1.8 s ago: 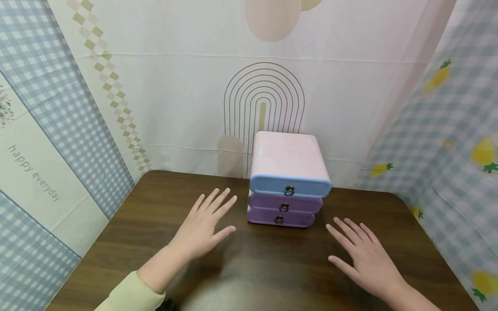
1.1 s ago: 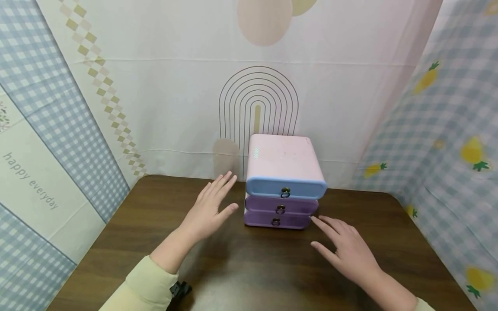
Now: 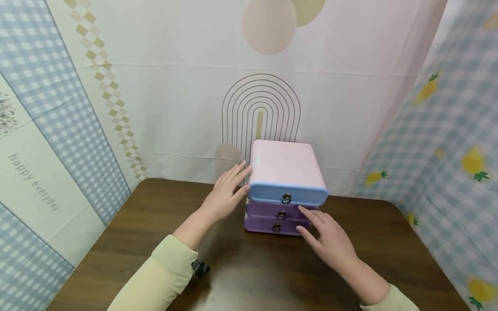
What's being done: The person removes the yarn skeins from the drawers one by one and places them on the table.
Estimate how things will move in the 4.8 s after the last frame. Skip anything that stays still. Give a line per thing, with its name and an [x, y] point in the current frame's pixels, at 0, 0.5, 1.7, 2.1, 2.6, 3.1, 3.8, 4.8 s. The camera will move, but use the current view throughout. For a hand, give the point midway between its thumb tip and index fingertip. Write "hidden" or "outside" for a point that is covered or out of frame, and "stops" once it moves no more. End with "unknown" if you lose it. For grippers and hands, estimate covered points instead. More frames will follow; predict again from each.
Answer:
blue plastic drawer: [287, 194] [287, 194] [287, 194] [288, 194] [288, 195] [289, 200] [290, 211] [292, 220]
left hand: [252, 176] [258, 168] [262, 161] stops
right hand: [299, 218] [295, 210] [285, 203] [286, 203] [288, 205] [288, 214] [289, 229] [292, 247]

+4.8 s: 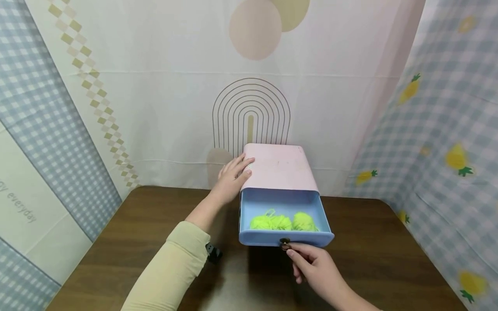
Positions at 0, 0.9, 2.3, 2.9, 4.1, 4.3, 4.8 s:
right hand: [285, 249] [291, 253] [320, 214] [309, 220] [302, 227] stops

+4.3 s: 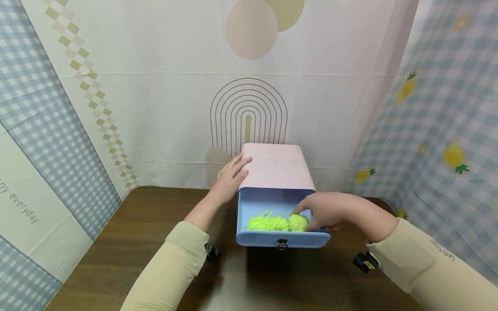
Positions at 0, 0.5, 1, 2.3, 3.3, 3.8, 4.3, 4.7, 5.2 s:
small round neon green yarn ball: [298, 223] [300, 222] [299, 217] [333, 193] [339, 227] [338, 235] stops
right hand: [299, 227] [301, 225] [301, 218] [336, 195] [341, 230] [341, 239] [339, 232] [341, 230] [342, 217]

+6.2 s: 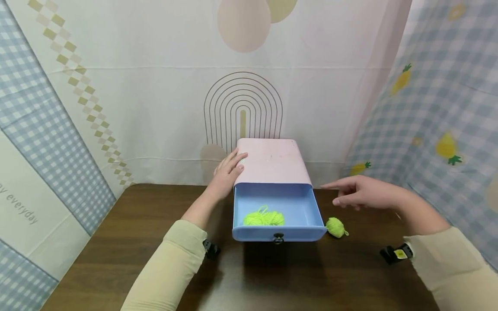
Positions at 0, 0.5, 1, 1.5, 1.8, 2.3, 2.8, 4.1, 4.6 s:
long neon green yarn skein: [264, 219] [264, 219] [264, 219] [264, 219] [263, 220] [261, 220] [265, 218] [317, 180] [346, 186]
right hand: [327, 196] [300, 204] [282, 213] [273, 220] [273, 222] [273, 221] [275, 214] [326, 180] [354, 186]

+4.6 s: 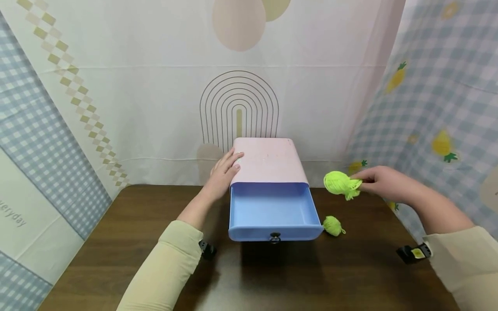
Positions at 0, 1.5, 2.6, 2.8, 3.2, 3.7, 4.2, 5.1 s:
long neon green yarn skein: [342, 184] [355, 228] stops
right hand: [351, 185] [365, 225] [362, 223] [358, 224] [346, 231] [327, 245] [311, 254] [284, 249]

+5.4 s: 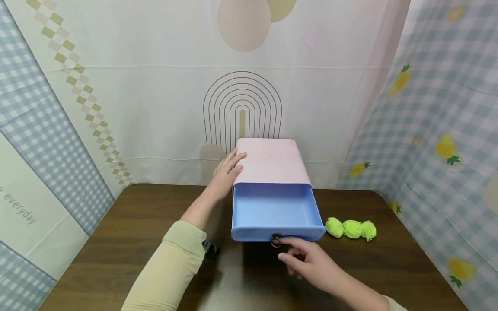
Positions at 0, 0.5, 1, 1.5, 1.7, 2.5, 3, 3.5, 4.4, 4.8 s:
blue plastic drawer: [277, 218] [276, 217] [276, 217] [276, 212] [275, 209] [273, 193] stops
right hand: [278, 249] [275, 247] [275, 245] [274, 236] [274, 229] [271, 205] [271, 200] [273, 205] [281, 215] [278, 218]

